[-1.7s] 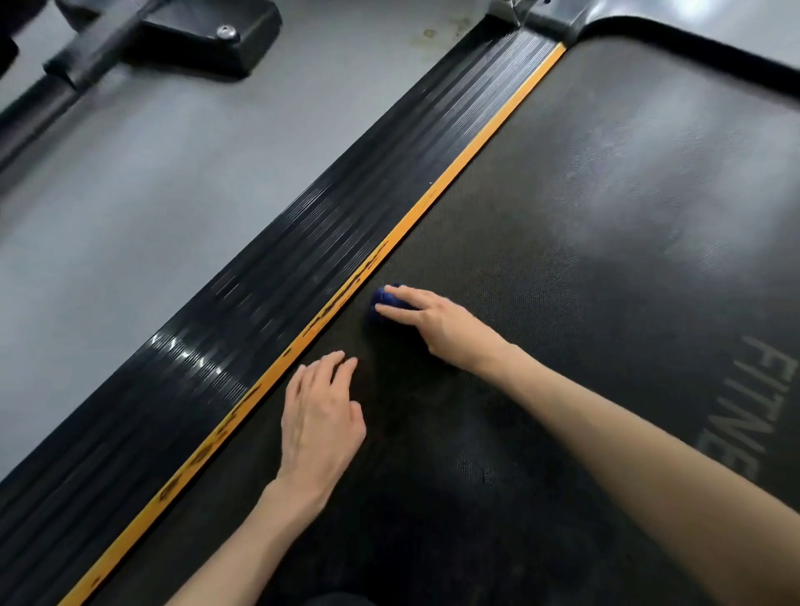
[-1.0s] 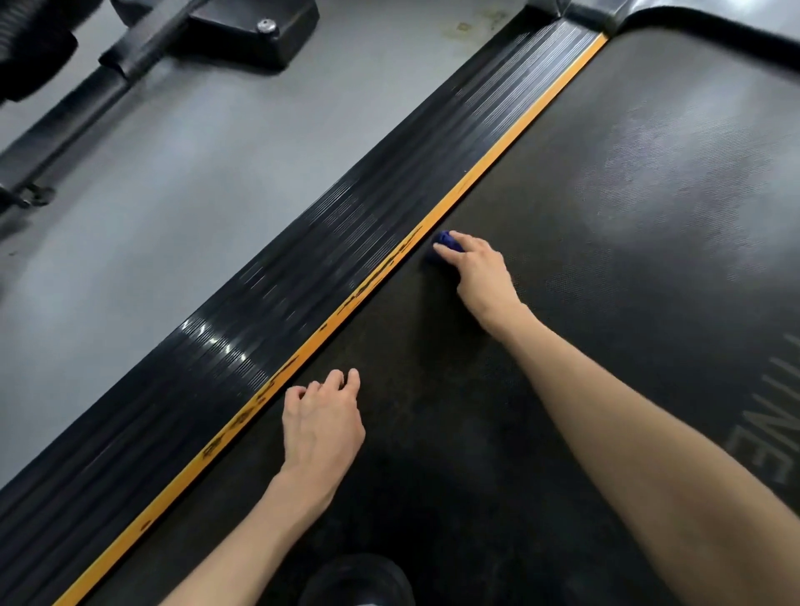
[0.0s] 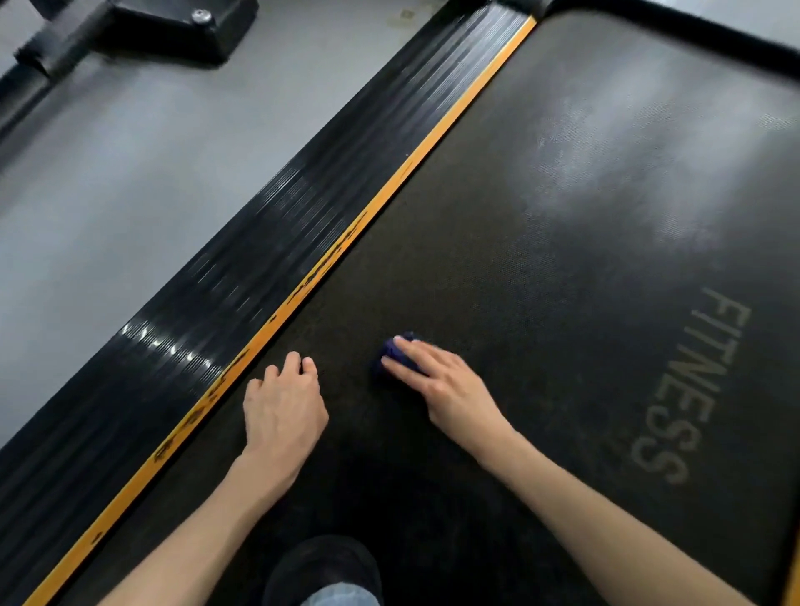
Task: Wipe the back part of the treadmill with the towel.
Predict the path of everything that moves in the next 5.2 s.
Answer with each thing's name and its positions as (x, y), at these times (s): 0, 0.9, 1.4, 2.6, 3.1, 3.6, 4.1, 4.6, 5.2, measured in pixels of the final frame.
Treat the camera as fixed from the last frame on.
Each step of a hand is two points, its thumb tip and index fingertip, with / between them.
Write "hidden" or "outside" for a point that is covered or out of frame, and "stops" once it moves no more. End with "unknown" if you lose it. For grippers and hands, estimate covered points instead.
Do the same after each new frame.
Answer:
dark blue towel: (399, 354) (397, 369) (416, 348) (560, 316) (617, 265) (756, 332) (683, 354) (493, 236) (579, 245)
left hand: (309, 382)/(306, 344) (351, 401)/(366, 373) (364, 371)/(371, 362) (410, 373)/(429, 349) (416, 375)/(429, 357) (415, 374)/(430, 358) (439, 368)/(456, 338) (437, 377)/(467, 332) (434, 386)/(466, 331)
right hand: (427, 394)/(390, 357) (404, 403)/(387, 375) (428, 389)/(407, 343) (557, 359)/(549, 320) (597, 298)/(599, 270) (741, 365)/(760, 318) (689, 397)/(679, 349) (508, 267)/(482, 234) (572, 278)/(571, 247)

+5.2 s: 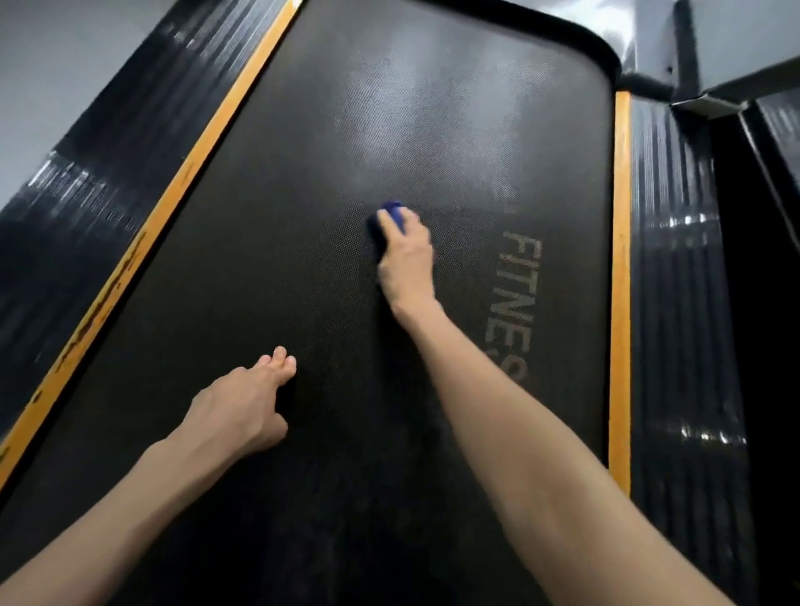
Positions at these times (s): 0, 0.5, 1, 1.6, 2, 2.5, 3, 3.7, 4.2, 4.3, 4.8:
dark blue towel: (391, 217) (537, 210) (481, 251) (521, 327) (524, 408) (543, 301) (511, 389) (526, 402) (501, 341) (475, 391) (523, 330)
left hand: (268, 407)/(295, 335) (269, 406)/(294, 335) (274, 401)/(298, 338) (294, 405)/(290, 358) (353, 441)/(387, 397) (347, 441)/(379, 404) (355, 416)/(398, 379) (358, 409)/(404, 367) (356, 414)/(400, 367) (355, 413)/(399, 367) (346, 413)/(400, 367)
right hand: (394, 251)/(386, 221) (530, 226)/(547, 199) (482, 289)/(477, 248) (533, 371)/(519, 320) (527, 464)/(518, 397) (532, 323)/(544, 287) (501, 422)/(499, 377) (544, 443)/(525, 393) (510, 379)/(495, 334) (488, 441)/(468, 389) (517, 361)/(522, 319)

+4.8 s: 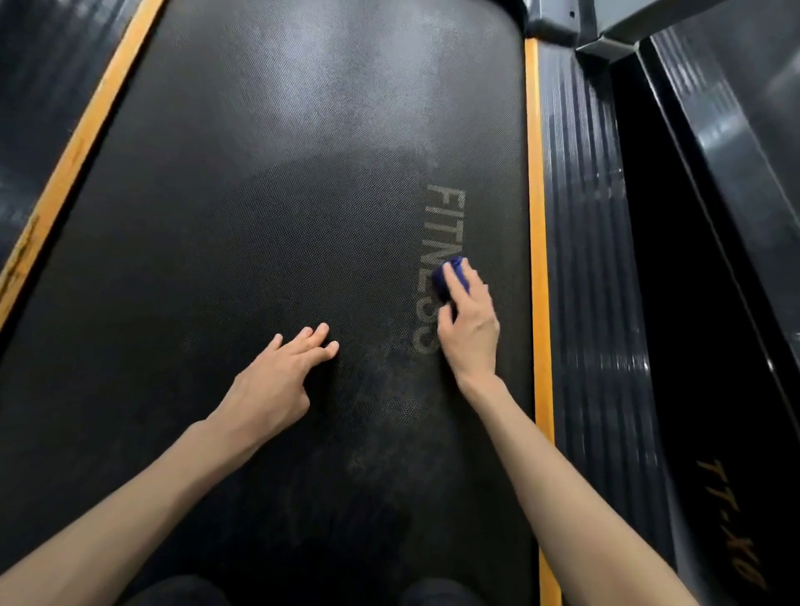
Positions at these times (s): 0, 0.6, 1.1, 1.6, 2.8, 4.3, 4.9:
dark blue towel: (452, 276) (415, 288) (413, 300) (351, 356) (391, 362) (454, 309) (466, 308)
left hand: (288, 375)/(338, 325) (264, 362)/(297, 331) (266, 378)/(303, 321) (273, 378)/(305, 323) (269, 381)/(300, 324) (271, 382)/(300, 325) (275, 377)/(301, 323)
right hand: (449, 306)/(450, 266) (424, 333)/(409, 286) (423, 327)/(427, 267) (363, 392)/(330, 352) (390, 372)/(372, 342) (459, 318)/(448, 269) (443, 313)/(451, 274)

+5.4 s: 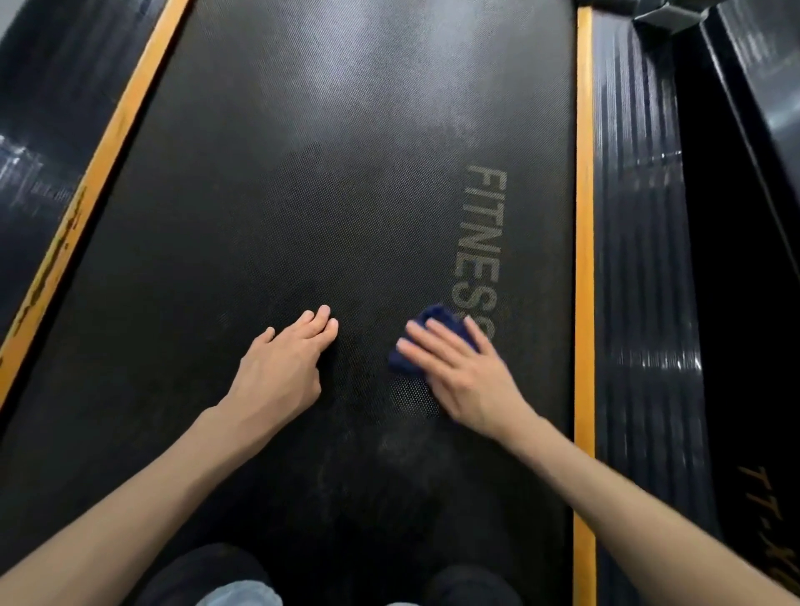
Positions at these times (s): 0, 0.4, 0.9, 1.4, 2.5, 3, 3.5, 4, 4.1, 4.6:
dark blue towel: (431, 342) (413, 331) (505, 267) (542, 248) (363, 318) (330, 257) (165, 432) (110, 416) (127, 360) (123, 406)
left hand: (307, 357)/(337, 303) (307, 357)/(336, 302) (309, 353)/(335, 302) (308, 351)/(338, 302) (202, 363)/(233, 308) (58, 478)/(94, 426) (15, 508)/(47, 432) (35, 528)/(47, 449) (24, 529)/(43, 448) (37, 523)/(34, 448)
right hand: (430, 373)/(404, 339) (407, 362)/(383, 320) (488, 276)/(487, 237) (537, 256)/(544, 222) (363, 345)/(333, 308) (324, 267)/(312, 228) (199, 455)/(121, 454) (139, 455)/(53, 443) (164, 373)/(89, 365) (155, 430)/(65, 425)

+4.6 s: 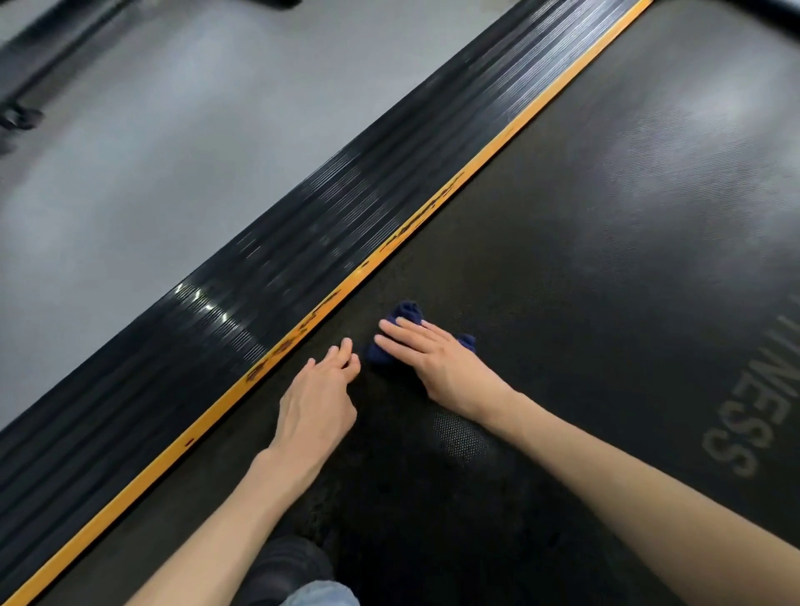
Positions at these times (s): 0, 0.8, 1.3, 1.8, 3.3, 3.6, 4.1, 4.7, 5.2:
dark blue towel: (411, 336) (640, 386) (699, 439) (673, 423) (606, 387) (612, 393) (614, 393) (607, 390) (491, 320)
left hand: (340, 383)/(358, 331) (414, 368)/(445, 331) (435, 387)/(471, 342) (431, 382)/(472, 340) (349, 441)/(382, 349) (335, 442)/(381, 349) (339, 444)/(383, 352) (323, 475)/(360, 373) (313, 482)/(291, 395)
right hand: (415, 365)/(378, 327) (637, 430)/(638, 366) (685, 447)/(709, 411) (661, 453)/(671, 399) (598, 406)/(599, 363) (609, 407)/(610, 368) (611, 408)/(613, 372) (597, 403)/(601, 367) (485, 344)/(483, 302)

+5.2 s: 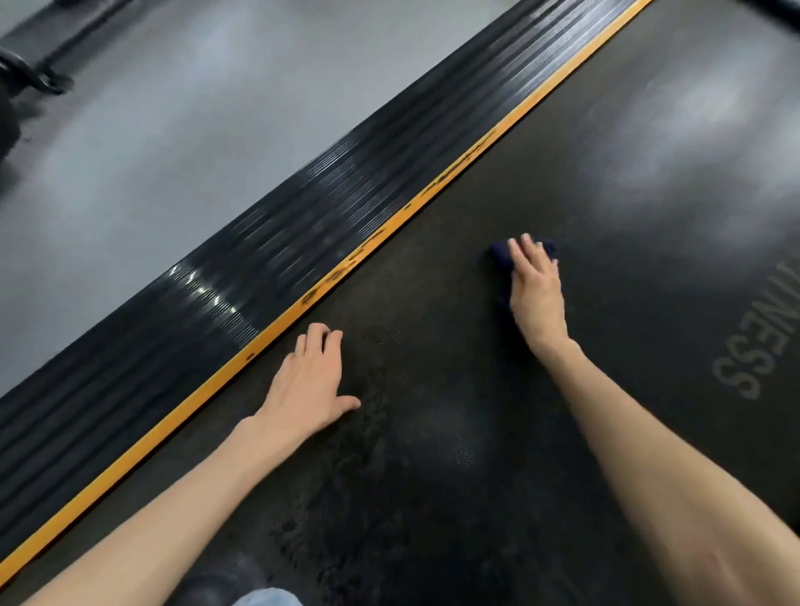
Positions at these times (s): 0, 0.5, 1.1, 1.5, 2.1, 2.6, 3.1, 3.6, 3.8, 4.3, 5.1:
dark blue towel: (521, 262) (446, 254) (427, 266) (465, 288) (363, 345) (331, 351) (419, 264) (591, 326) (438, 364) (452, 352) (373, 369)
left hand: (363, 396)/(343, 319) (355, 404)/(331, 323) (355, 404)/(329, 329) (343, 415)/(327, 335) (330, 436)/(287, 348) (329, 439)/(288, 355) (331, 439)/(291, 352) (331, 439)/(289, 353) stops
right hand: (515, 285)/(514, 247) (441, 285)/(433, 234) (421, 293)/(413, 246) (454, 315)/(452, 270) (365, 378)/(336, 333) (332, 396)/(294, 351) (405, 296)/(402, 241) (580, 344)/(600, 309) (437, 402)/(427, 350) (432, 376)/(444, 337) (396, 392)/(358, 364)

